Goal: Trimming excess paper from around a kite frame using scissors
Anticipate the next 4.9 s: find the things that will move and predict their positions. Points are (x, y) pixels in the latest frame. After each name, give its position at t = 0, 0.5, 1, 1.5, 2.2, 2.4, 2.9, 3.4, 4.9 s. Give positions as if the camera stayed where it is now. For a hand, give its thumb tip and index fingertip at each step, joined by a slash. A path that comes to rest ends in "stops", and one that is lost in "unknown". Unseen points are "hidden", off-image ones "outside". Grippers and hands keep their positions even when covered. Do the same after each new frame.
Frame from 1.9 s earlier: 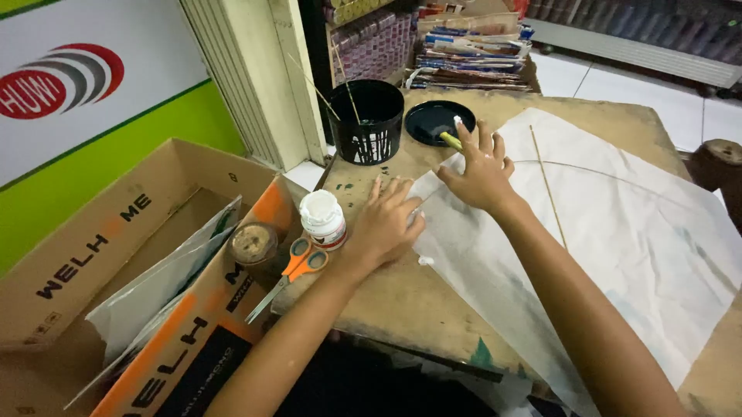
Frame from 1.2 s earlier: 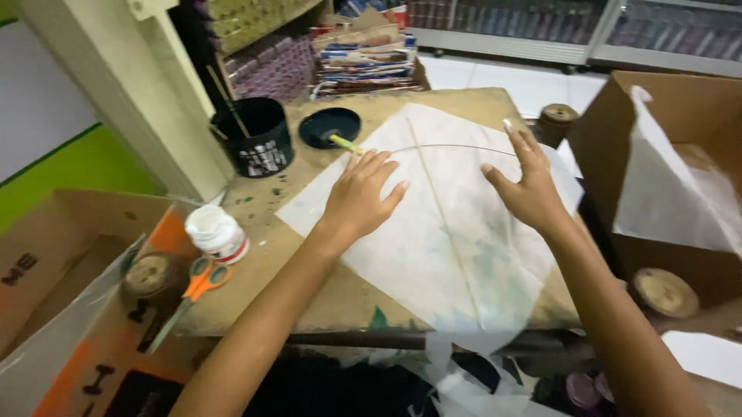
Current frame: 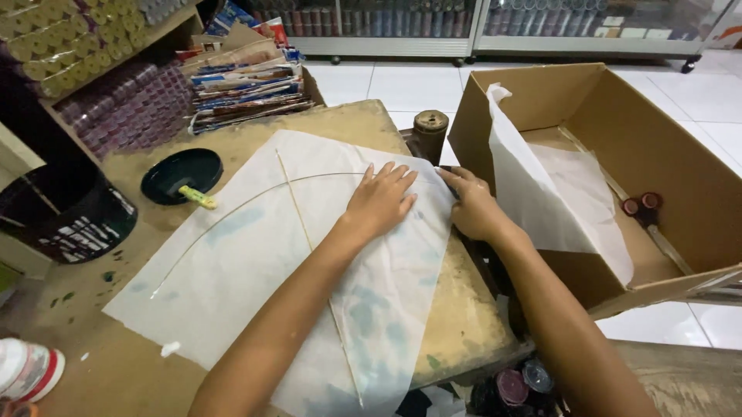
left hand: (414, 196)/(417, 174) (418, 197)/(422, 180) (417, 200)/(421, 187) (418, 198)/(421, 185) (417, 196)/(418, 184) (417, 197)/(418, 184) (418, 197)/(418, 184) (418, 200)/(417, 189) (413, 202)/(417, 182)
right hand: (464, 205)/(439, 172) (470, 218)/(447, 187) (468, 215)/(447, 195) (466, 217)/(442, 191) (466, 222)/(443, 197) (465, 220)/(443, 192) (466, 221)/(445, 187) (468, 221)/(441, 188) (451, 207)/(447, 138)

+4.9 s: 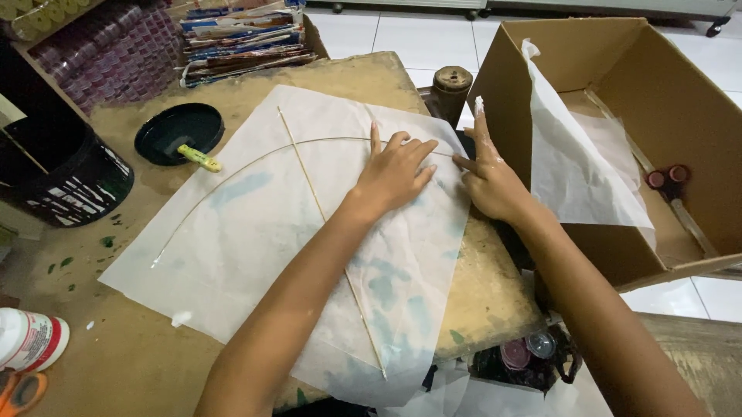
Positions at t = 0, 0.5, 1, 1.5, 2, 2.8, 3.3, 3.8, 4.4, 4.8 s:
orange-handled scissors: (14, 398) (14, 398) (14, 398) (14, 398) (14, 398) (14, 398) (14, 398) outside outside outside
left hand: (432, 169)/(436, 147) (436, 168)/(437, 149) (432, 167)/(436, 148) (432, 155)/(437, 135) (428, 144)/(435, 123) (214, 213)/(214, 174) outside outside outside outside
right hand: (476, 176)/(478, 97) (466, 172)/(480, 110) (478, 174)/(493, 100) (483, 151)/(505, 82) (483, 149)/(510, 83) (303, 212)/(320, 128) outside outside outside outside

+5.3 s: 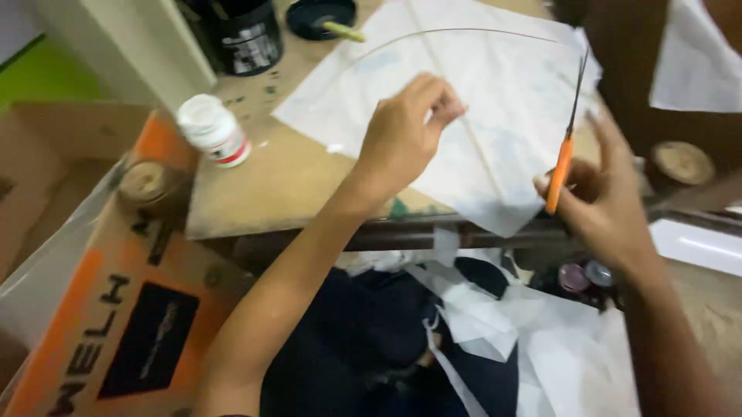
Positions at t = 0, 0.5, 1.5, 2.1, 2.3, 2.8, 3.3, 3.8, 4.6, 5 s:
white paper kite with bamboo frame: (454, 90) (454, 90) (447, 102) (464, 120) (464, 120) (467, 120) (468, 121) (477, 122) (463, 133) (456, 137)
orange-handled scissors: (566, 148) (570, 237) (553, 207) (594, 226) (587, 221) (614, 218) (511, 135) (397, 95) (417, 95) (465, 126)
left hand: (462, 103)/(452, 117) (518, 187)/(513, 147) (481, 217)/(486, 161) (502, 202)/(500, 159) (493, 203)/(486, 160) (448, 150)/(452, 127) (369, 118)/(378, 104) (350, 108)/(349, 99) (325, 126)/(332, 114) (370, 122)/(370, 97)
right hand: (536, 186)/(586, 107) (564, 275)/(570, 205) (525, 224)/(602, 172) (567, 253)/(650, 195) (566, 251)/(642, 192) (579, 241)/(691, 175) (490, 172)/(536, 106) (377, 128)/(419, 72) (394, 129)/(435, 74) (452, 156)/(476, 104)

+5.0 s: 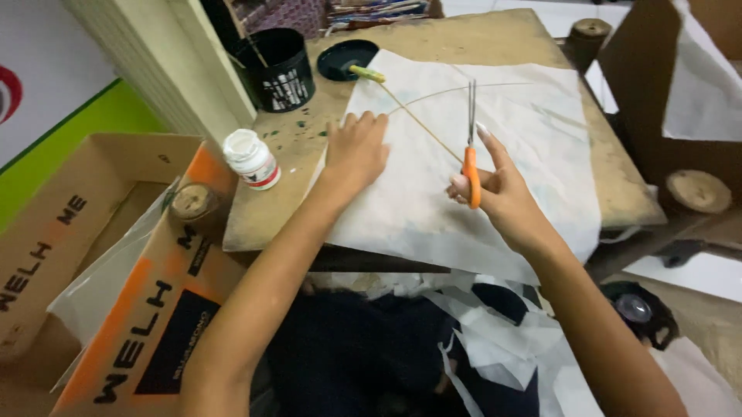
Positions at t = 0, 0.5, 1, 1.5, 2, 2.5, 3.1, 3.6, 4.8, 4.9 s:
orange-handled scissors: (471, 152) (618, 319) (540, 334) (548, 322) (551, 318) (554, 315) (560, 324) stops
left hand: (382, 146)/(383, 123) (534, 211)/(518, 211) (557, 255)/(570, 223) (546, 244)/(554, 215) (553, 251)/(553, 221) (545, 250)/(549, 224) (548, 260)/(550, 226) (544, 262)/(549, 226) (549, 265)/(550, 225) (551, 265)/(550, 225)
right hand: (453, 180)/(480, 132) (604, 356)/(593, 317) (544, 362)/(537, 303) (537, 354)/(552, 292) (525, 344)/(542, 286) (553, 349)/(534, 289) (557, 357)/(530, 293) (549, 351)/(527, 293) stops

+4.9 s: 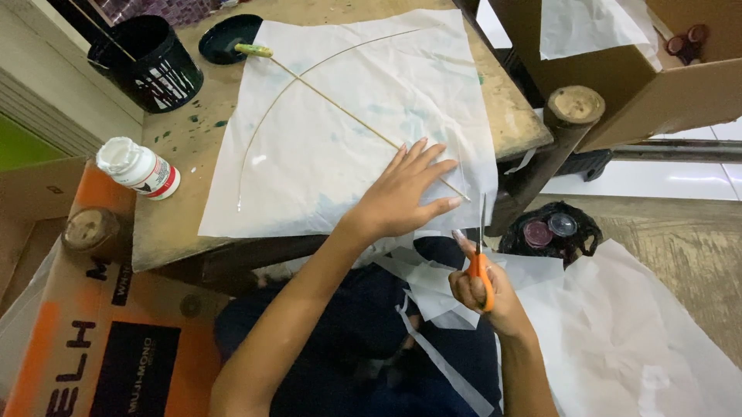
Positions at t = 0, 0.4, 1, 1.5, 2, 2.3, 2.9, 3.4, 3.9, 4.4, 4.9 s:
right hand: (471, 284)/(453, 236) (490, 279)/(450, 232) (491, 278)/(448, 237) (483, 283)/(448, 239) (498, 284)/(448, 244) (489, 281)/(447, 240) (494, 276)/(451, 246) (494, 277)/(450, 250) (487, 275)/(449, 250) (510, 279)/(450, 255) (497, 279)/(450, 258)

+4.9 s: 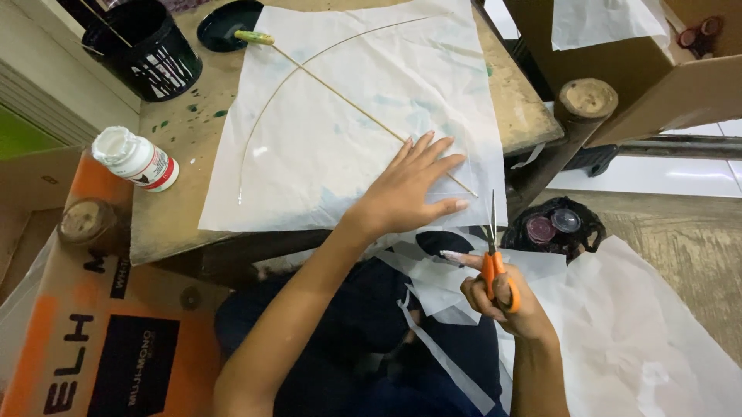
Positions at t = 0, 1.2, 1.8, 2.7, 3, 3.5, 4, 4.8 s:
orange-handled scissors: (493, 251) (492, 246) (488, 242) (487, 237) (489, 238) (480, 240) stops
left hand: (465, 204)/(465, 159) (466, 204)/(466, 160) (466, 204)/(465, 160) (467, 202)/(466, 159) (466, 197)/(466, 156) (460, 203)/(461, 168) (453, 185)/(459, 166) (433, 161)/(444, 145)
right hand: (504, 277)/(456, 254) (499, 270)/(454, 246) (488, 265)/(452, 244) (481, 264)/(459, 271) (497, 263)/(455, 242) (484, 262)/(443, 243) (478, 259)/(435, 241) (480, 259)/(439, 235)

